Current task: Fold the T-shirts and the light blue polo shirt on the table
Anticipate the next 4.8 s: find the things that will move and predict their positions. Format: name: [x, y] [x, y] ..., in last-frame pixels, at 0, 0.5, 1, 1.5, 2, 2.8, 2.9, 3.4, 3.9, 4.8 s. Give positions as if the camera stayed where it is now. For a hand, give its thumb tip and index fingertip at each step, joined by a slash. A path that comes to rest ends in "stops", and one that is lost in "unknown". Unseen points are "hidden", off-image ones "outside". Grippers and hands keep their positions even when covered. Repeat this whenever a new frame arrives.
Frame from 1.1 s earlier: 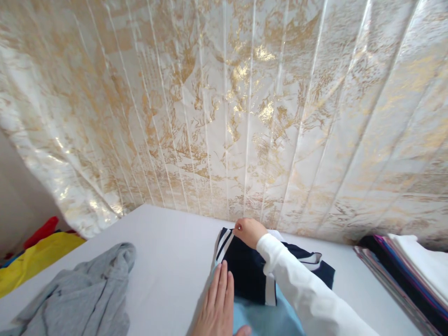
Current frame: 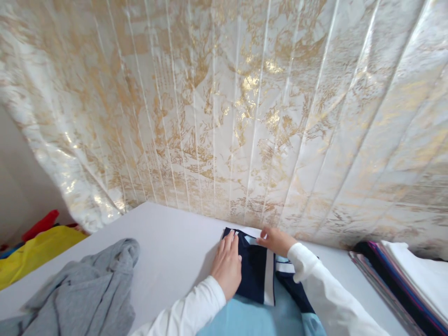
light blue polo shirt with navy sleeves: [253, 311] [255, 308] [255, 312] [260, 315] [263, 316] [261, 302] [263, 303] [262, 309] [257, 314] [255, 313]
left hand: [235, 258]/[237, 238] [236, 248]/[241, 236] [238, 248]/[244, 239] [251, 262]/[248, 244] [253, 264]/[248, 244] [252, 312]/[261, 314] [253, 316]/[261, 317] [250, 258]/[255, 246] [229, 295]/[234, 288] [245, 260]/[244, 242]
right hand: [255, 240]/[258, 239] [265, 247]/[266, 244] [285, 319]/[259, 297] [299, 298]/[276, 290] [312, 274]/[295, 275] [285, 263]/[274, 257] [286, 265]/[274, 260] [288, 268]/[278, 274] [265, 288]/[245, 276] [249, 300]/[240, 267]

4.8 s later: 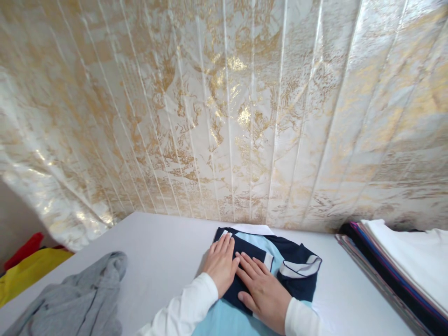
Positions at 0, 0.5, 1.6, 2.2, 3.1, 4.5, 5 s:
light blue polo shirt with navy sleeves: [246, 308] [248, 295] [259, 300] [254, 296] [257, 305] [254, 308] [251, 305]
left hand: [235, 258]/[234, 240] [229, 229]/[229, 224] [253, 266]/[264, 263] [235, 241]/[238, 240] [246, 254]/[234, 229] [242, 258]/[244, 240] outside/[314, 333]
right hand: [240, 297]/[230, 265] [237, 297]/[232, 265] [316, 273]/[286, 257] [262, 235]/[252, 225] [278, 228]/[276, 230] [287, 233]/[279, 233] [287, 236]/[293, 247]

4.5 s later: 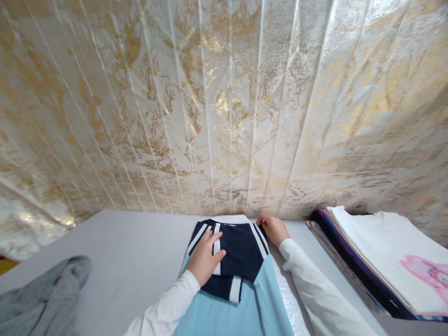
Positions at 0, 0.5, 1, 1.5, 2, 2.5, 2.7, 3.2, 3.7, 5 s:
light blue polo shirt with navy sleeves: [231, 297] [228, 294] [229, 294] [231, 294] [230, 296] [230, 299] [231, 298] [229, 299] [228, 305] [226, 288]
left hand: [221, 250]/[224, 233] [278, 321]/[283, 312] [273, 313]/[284, 309] [223, 235]/[213, 223] [209, 246]/[210, 230] [227, 286]/[232, 273] [223, 295]/[224, 289] [229, 263]/[233, 252] [235, 275]/[246, 269] [277, 292]/[267, 254]
right hand: [265, 223]/[257, 224] [265, 226]/[269, 236] [264, 225]/[262, 226] [248, 286]/[240, 250] [246, 285]/[227, 259] [257, 245]/[246, 232] [245, 251]/[241, 235] [236, 257]/[237, 233] [234, 259]/[232, 237] [257, 223]/[255, 219]

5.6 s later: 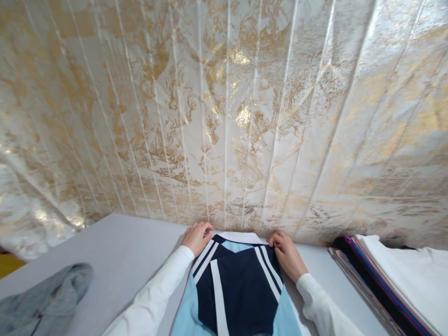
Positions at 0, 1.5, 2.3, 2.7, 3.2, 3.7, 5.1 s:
light blue polo shirt with navy sleeves: [237, 311] [233, 324] [233, 335] outside outside outside outside
left hand: [210, 234]/[213, 234] [212, 233]/[211, 235] [262, 280]/[270, 267] [261, 285]/[269, 271] [262, 278]/[269, 268] outside unknown
right hand: [278, 250]/[269, 249] [271, 244]/[268, 247] [270, 245]/[268, 244] [278, 274]/[284, 269] [293, 307]/[279, 281] outside/[269, 301] outside

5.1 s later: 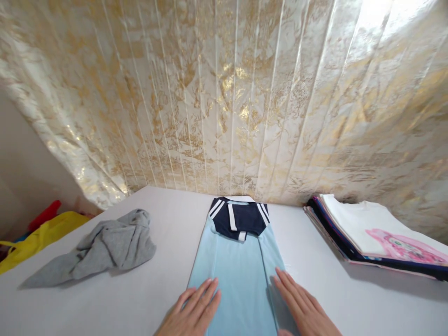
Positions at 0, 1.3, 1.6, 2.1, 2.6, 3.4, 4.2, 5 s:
light blue polo shirt with navy sleeves: [238, 261] [239, 243] [240, 243] [242, 241] [242, 241] [240, 241] [241, 242] [239, 248]
left hand: [210, 326]/[227, 296] [235, 224]/[242, 224] [244, 228]/[251, 221] [241, 206]/[238, 205] [243, 198]/[245, 199] [259, 198]/[257, 199] [267, 230]/[272, 217] [232, 235]/[241, 222]
right hand: [278, 329]/[271, 283] [254, 241]/[242, 224] [252, 235]/[251, 220] [270, 207]/[263, 205] [272, 207]/[264, 206] [269, 208]/[263, 205] [265, 204]/[267, 205] [254, 249]/[250, 228]

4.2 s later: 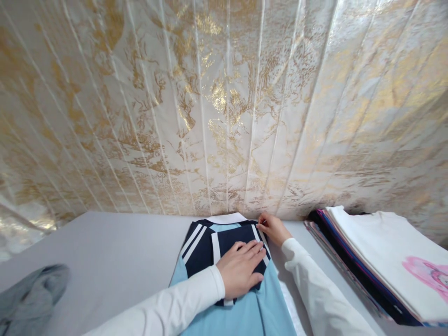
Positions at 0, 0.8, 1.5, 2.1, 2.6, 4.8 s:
light blue polo shirt with navy sleeves: [227, 301] [223, 323] [227, 321] [226, 306] [228, 313] [226, 318]
left hand: [266, 279]/[270, 254] [211, 299]/[226, 271] [222, 286]/[229, 282] [238, 292]/[248, 268] [280, 313]/[272, 316] unknown
right hand: [258, 226]/[260, 227] [248, 323]/[240, 278] [265, 302]/[238, 271] [256, 243]/[252, 228] [256, 243]/[252, 229] [243, 262]/[242, 238]

